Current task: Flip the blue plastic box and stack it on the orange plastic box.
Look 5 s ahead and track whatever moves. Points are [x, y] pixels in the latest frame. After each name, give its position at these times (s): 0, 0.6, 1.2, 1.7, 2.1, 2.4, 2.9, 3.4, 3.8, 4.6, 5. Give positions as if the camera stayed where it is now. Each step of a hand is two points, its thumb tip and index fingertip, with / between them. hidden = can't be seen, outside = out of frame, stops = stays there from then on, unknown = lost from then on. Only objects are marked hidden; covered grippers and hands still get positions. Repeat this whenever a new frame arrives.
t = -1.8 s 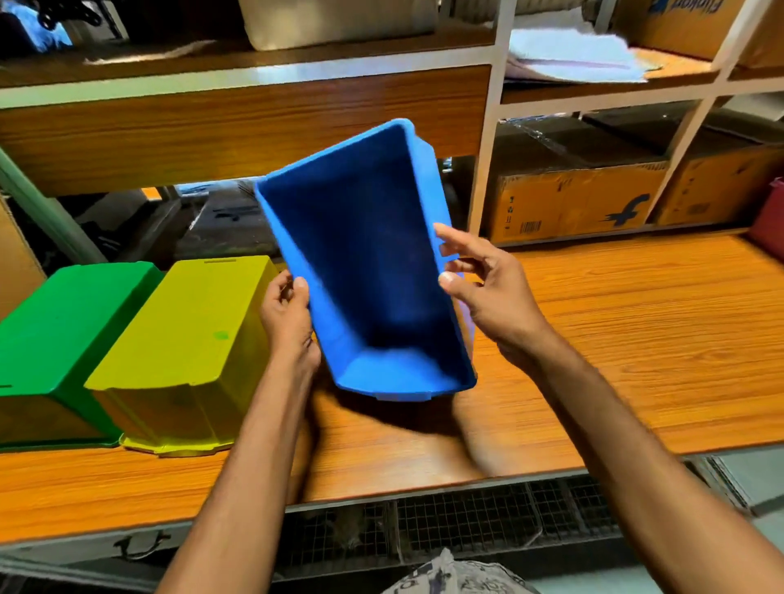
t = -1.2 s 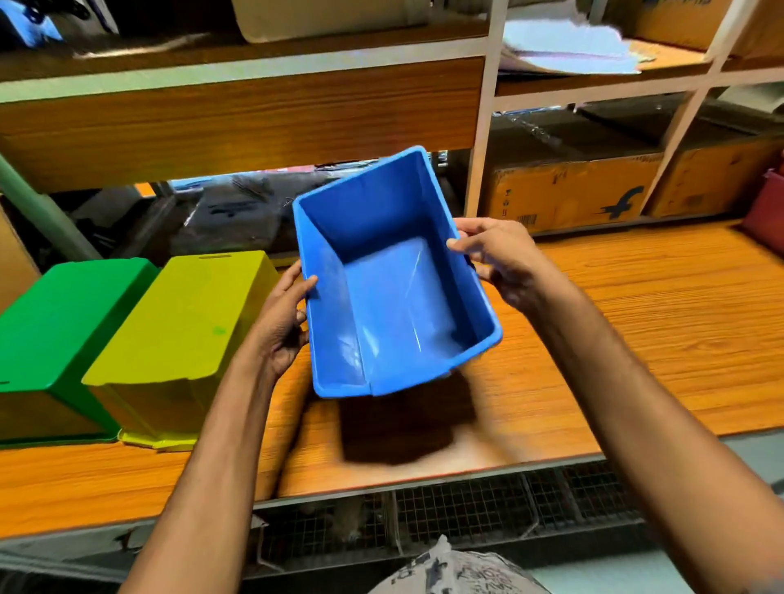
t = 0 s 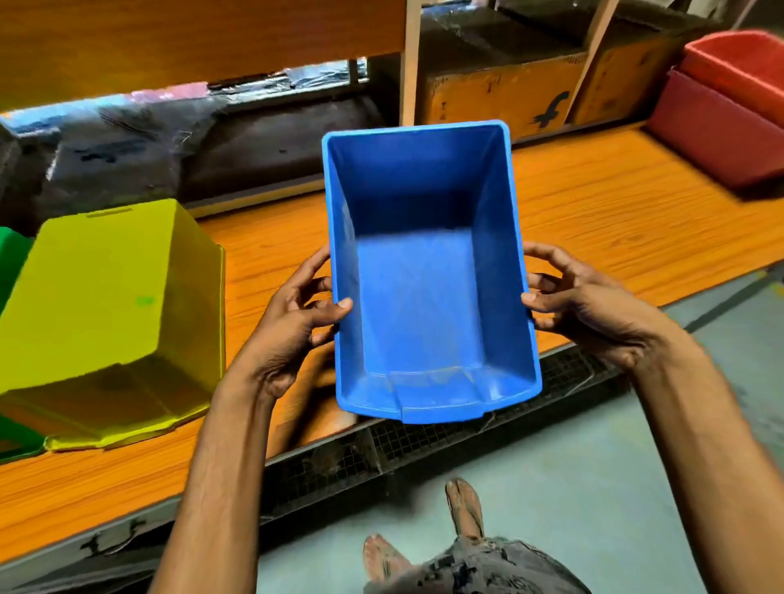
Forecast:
blue plastic box: [429, 272] [707, 333] outside outside outside outside outside outside outside outside outside
left hand: [355, 307]/[343, 243] [560, 332]/[559, 282] outside outside outside outside outside outside outside outside outside
right hand: [525, 307]/[512, 254] [760, 410]/[772, 342] outside outside outside outside outside outside outside outside outside

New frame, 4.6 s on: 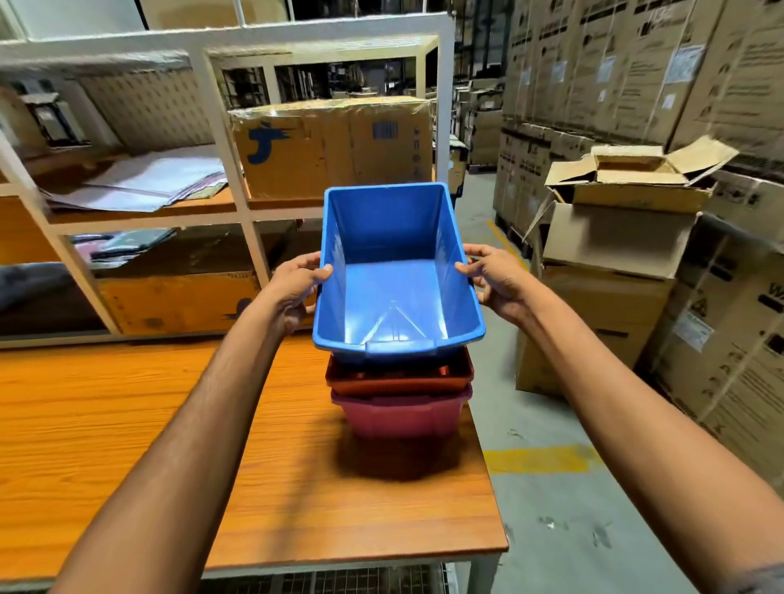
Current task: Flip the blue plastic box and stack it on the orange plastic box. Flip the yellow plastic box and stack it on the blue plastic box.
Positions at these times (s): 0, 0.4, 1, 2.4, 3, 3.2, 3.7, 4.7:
blue plastic box: [394, 272] [398, 302] [400, 312] [397, 271] stops
left hand: [330, 275]/[334, 261] [340, 293]/[343, 290] [334, 311]/[332, 301] outside outside outside outside outside
right hand: [458, 276]/[448, 255] [453, 294]/[447, 283] [463, 314]/[464, 298] outside outside outside outside outside

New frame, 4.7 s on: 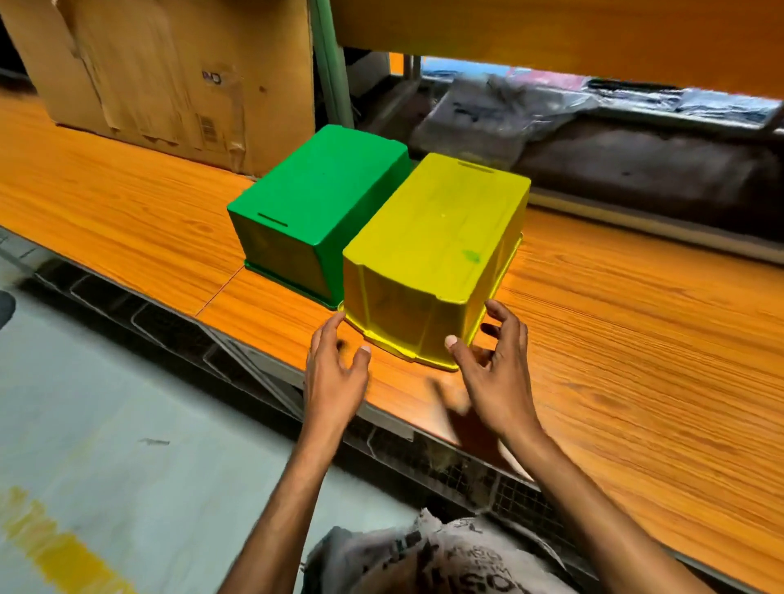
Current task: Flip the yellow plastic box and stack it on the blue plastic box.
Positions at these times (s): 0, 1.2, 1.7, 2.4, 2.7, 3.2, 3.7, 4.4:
yellow plastic box: [437, 255] [505, 229] [545, 245] [495, 246] [521, 236] [498, 263] [487, 297] [576, 319]
left hand: [366, 347]/[347, 310] [409, 117]/[412, 83] [440, 208]/[462, 159] [440, 235]/[448, 213] [433, 206]/[445, 190] [433, 182]/[453, 180] [424, 194]/[437, 201] [455, 271]/[481, 236]
right hand: [453, 338]/[486, 302] [603, 211]/[629, 162] [676, 273]/[692, 247] [458, 237]/[497, 175] [573, 228]/[603, 189] [568, 287]/[584, 260] [554, 303]/[563, 287] [579, 452]/[642, 403]

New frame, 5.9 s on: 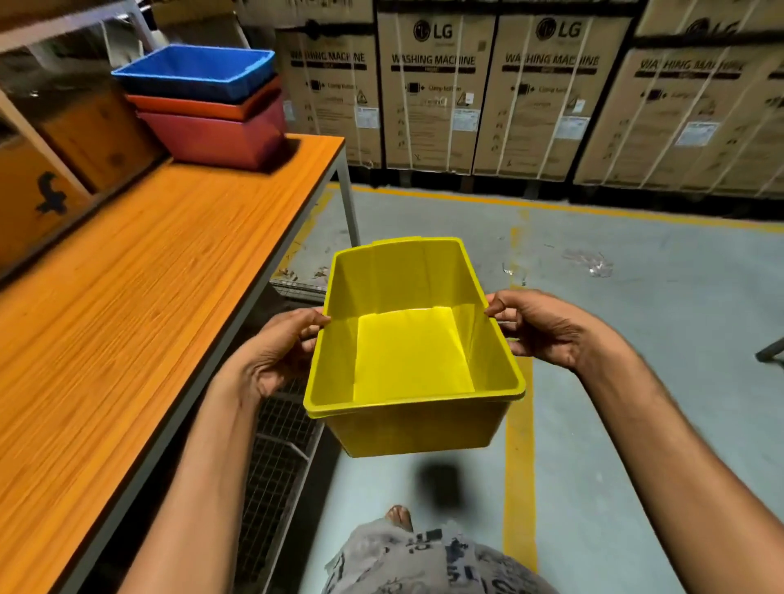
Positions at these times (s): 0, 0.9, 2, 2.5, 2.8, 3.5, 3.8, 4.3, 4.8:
yellow plastic box: [410, 347] [453, 130] outside outside outside [206, 18] [210, 31] [215, 36] [213, 39]
left hand: [334, 319]/[342, 312] [402, 125]/[401, 121] outside outside outside [169, 24]/[159, 20] [172, 35]/[168, 35] [178, 32]/[165, 46] [178, 33]/[173, 42]
right hand: [484, 308]/[478, 298] [495, 100]/[482, 107] outside outside outside [237, 1]/outside [231, 7]/[223, 5] [239, 3]/[223, 10] [232, 11]/[222, 15]

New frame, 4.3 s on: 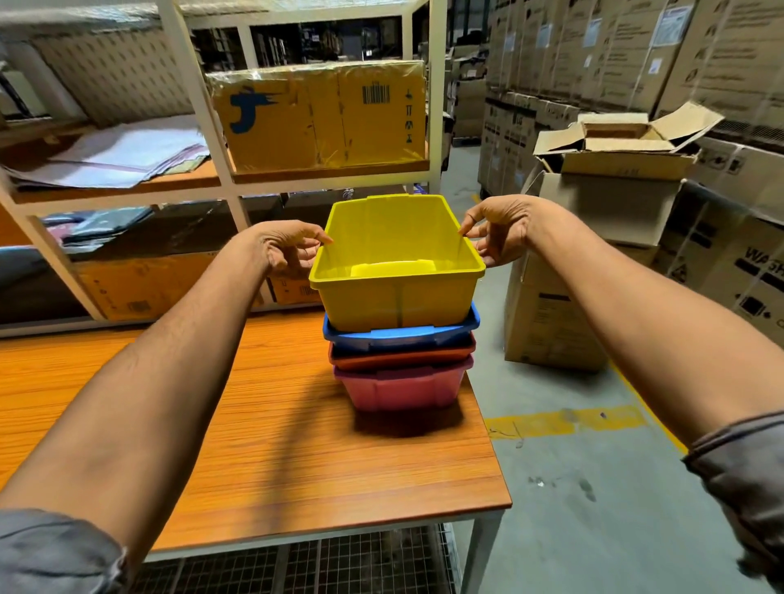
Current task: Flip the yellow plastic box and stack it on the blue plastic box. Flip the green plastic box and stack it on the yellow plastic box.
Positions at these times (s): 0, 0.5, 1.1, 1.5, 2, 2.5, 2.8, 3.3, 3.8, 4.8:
yellow plastic box: [397, 261] [395, 262] [400, 262] [395, 266] [395, 266] [394, 270] [395, 270] [397, 270] [407, 273] [279, 369]
left hand: [334, 245]/[332, 247] [334, 246]/[334, 249] [336, 243]/[339, 246] [332, 248]/[336, 250] [332, 251]/[334, 253] [332, 267]/[332, 267] [333, 268]/[332, 269] [334, 266]/[335, 271] [329, 273]/[315, 258] outside
right hand: [459, 240]/[460, 230] [460, 239]/[455, 235] [466, 247]/[457, 244] [460, 247]/[453, 244] [459, 250]/[450, 248] [456, 257]/[449, 252] [455, 259]/[452, 255] [458, 260]/[457, 257] [451, 254]/[449, 233] outside

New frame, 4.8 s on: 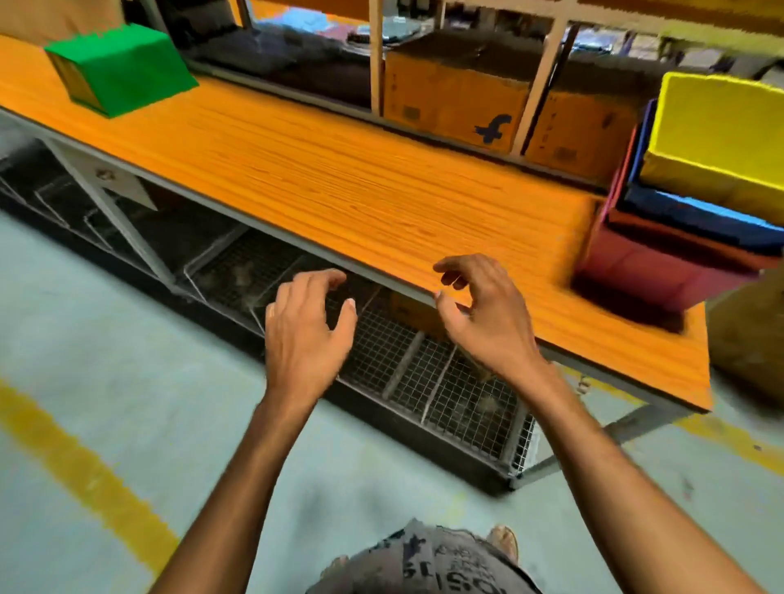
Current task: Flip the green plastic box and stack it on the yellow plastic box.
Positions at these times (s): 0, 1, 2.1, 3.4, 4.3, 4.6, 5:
green plastic box: [122, 69] [122, 69] [122, 69] [96, 28] [114, 28] [103, 32] [99, 37]
left hand: [348, 305]/[339, 278] [64, 269]/[30, 250] outside [25, 25]/[33, 10] outside [47, 8]/[52, 0] [66, 43]/[72, 31]
right hand: [440, 294]/[438, 271] [114, 244]/[115, 231] [22, 137]/[26, 128] [61, 48]/[64, 11] [107, 22]/[125, 12] [58, 31]/outside [21, 14]/outside

